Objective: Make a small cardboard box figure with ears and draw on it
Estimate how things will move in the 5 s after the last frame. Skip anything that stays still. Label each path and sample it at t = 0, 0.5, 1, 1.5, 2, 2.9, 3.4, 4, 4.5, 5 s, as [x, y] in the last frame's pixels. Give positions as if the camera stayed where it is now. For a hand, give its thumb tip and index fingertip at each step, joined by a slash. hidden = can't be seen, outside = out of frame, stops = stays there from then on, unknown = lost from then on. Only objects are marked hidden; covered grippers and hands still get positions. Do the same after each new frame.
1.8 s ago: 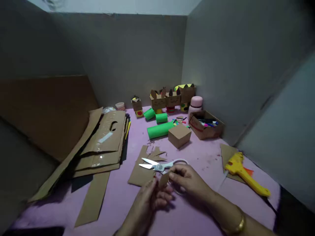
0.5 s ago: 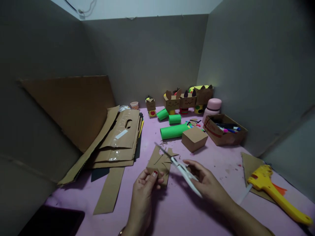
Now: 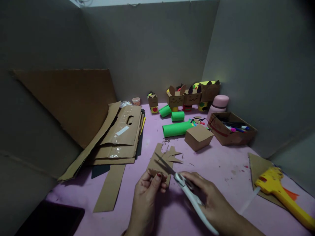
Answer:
left hand: [163, 173]/[163, 177] [164, 176]/[163, 180] [165, 175]/[165, 178] [164, 175]/[165, 179] [165, 175]/[165, 178] [160, 171]/[160, 168] [161, 169]/[160, 174] [162, 170]/[163, 171] [164, 172]/[165, 174] [165, 173]/[166, 175]
right hand: [190, 202]/[176, 178] [197, 207]/[176, 178] [197, 207]/[176, 178] [198, 207]/[176, 180] [190, 198]/[176, 179] [189, 193]/[178, 173] [188, 194]/[177, 174] [193, 200]/[176, 177] [196, 204]/[176, 177] [195, 203]/[176, 178]

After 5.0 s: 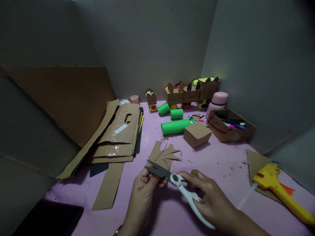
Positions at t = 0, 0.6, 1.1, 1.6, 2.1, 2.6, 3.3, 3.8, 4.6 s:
white scissors: [177, 181] [178, 182] [179, 171] [190, 177] [201, 177] [200, 178] [198, 187] stops
small cardboard ear piece: [154, 172] [155, 172] [160, 170] [185, 139] [194, 129] [194, 127] [195, 126] [182, 139] [167, 153]
small plain cardboard box: [197, 135] [197, 135] [197, 135] [197, 135] [197, 135] [197, 135] [197, 132] [194, 133] [183, 150]
left hand: [163, 171]/[164, 172] [163, 171]/[163, 174] [158, 167]/[160, 170] [184, 138]/[183, 139] [194, 125]/[192, 126] [193, 128]/[194, 124] [195, 127]/[194, 122] [182, 138]/[177, 133] [178, 159]/[167, 148]
right hand: [193, 199]/[174, 176] [195, 200]/[175, 177] [193, 182]/[181, 163] [182, 186]/[177, 169] [182, 181]/[176, 167] [181, 183]/[178, 173] [200, 139]/[209, 123] [191, 141]/[210, 123] [181, 163]/[200, 135]

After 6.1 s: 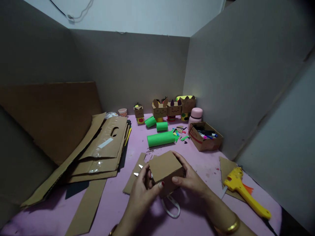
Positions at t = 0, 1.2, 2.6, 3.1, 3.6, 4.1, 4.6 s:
small plain cardboard box: [166, 172] [169, 175] [169, 174] [166, 177] [168, 179] [167, 178] [174, 168]
left hand: [164, 179]/[154, 163] [166, 199]/[157, 170] [163, 189]/[152, 161] [162, 180]/[153, 158] [162, 189]/[159, 165] [164, 189]/[158, 164] [164, 184]/[155, 157]
right hand: [175, 181]/[171, 153] [170, 192]/[179, 162] [168, 191]/[177, 155] [172, 188]/[170, 153] [173, 176]/[170, 158] [175, 169]/[169, 156] [182, 157]/[172, 159]

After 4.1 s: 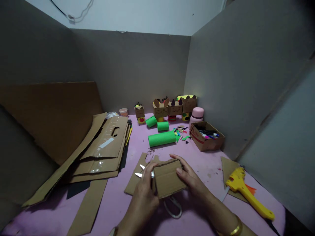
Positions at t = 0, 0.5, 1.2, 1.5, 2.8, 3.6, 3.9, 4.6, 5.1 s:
small plain cardboard box: [169, 178] [176, 168] [171, 168] [170, 169] [172, 168] [170, 166] [170, 166] [167, 169] [166, 175]
left hand: [165, 190]/[159, 164] [165, 184]/[156, 157] [157, 172]/[154, 159] [154, 171]/[153, 159] [160, 173]/[158, 164] [162, 178]/[160, 181] unknown
right hand: [177, 169]/[171, 156] [184, 157]/[173, 159] [186, 154]/[165, 167] [183, 155]/[165, 167] [179, 162]/[176, 157] [181, 157]/[169, 161] [175, 171]/[178, 155] [165, 186]/[185, 153] [164, 197]/[179, 156]

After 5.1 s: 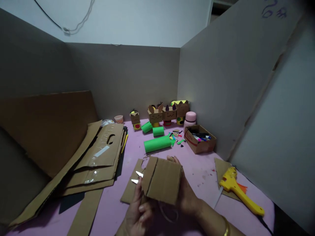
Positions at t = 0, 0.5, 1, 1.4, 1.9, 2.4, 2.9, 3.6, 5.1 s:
small plain cardboard box: [162, 180] [165, 168] [161, 175] [162, 174] outside outside outside outside outside
left hand: [143, 180]/[148, 185] [150, 176]/[146, 170] unknown
right hand: [161, 202]/[174, 160] [172, 183]/[179, 152] [173, 184]/[179, 151] [166, 191]/[174, 156] outside/[147, 214] outside/[144, 214] outside/[144, 214] outside/[143, 213] outside/[143, 213]

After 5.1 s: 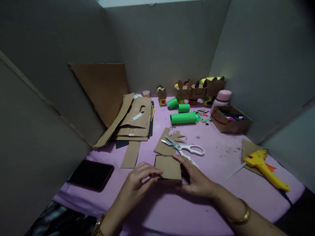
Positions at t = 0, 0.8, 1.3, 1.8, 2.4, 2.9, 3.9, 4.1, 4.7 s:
small cardboard ear piece: [159, 176] [171, 128] [177, 128] [195, 115] [192, 120] stops
small plain cardboard box: [168, 170] [181, 141] [187, 140] [203, 121] [199, 125] stops
left hand: [158, 177]/[164, 175] [179, 133]/[174, 126] [183, 131]/[173, 127] [201, 118]/[190, 108] [198, 123]/[191, 112] [198, 124]/[191, 112] [161, 133]/[158, 130] [162, 137]/[159, 132] [177, 137]/[179, 132]
right hand: [176, 190]/[172, 156] [187, 141]/[186, 126] [195, 138]/[190, 126] unknown

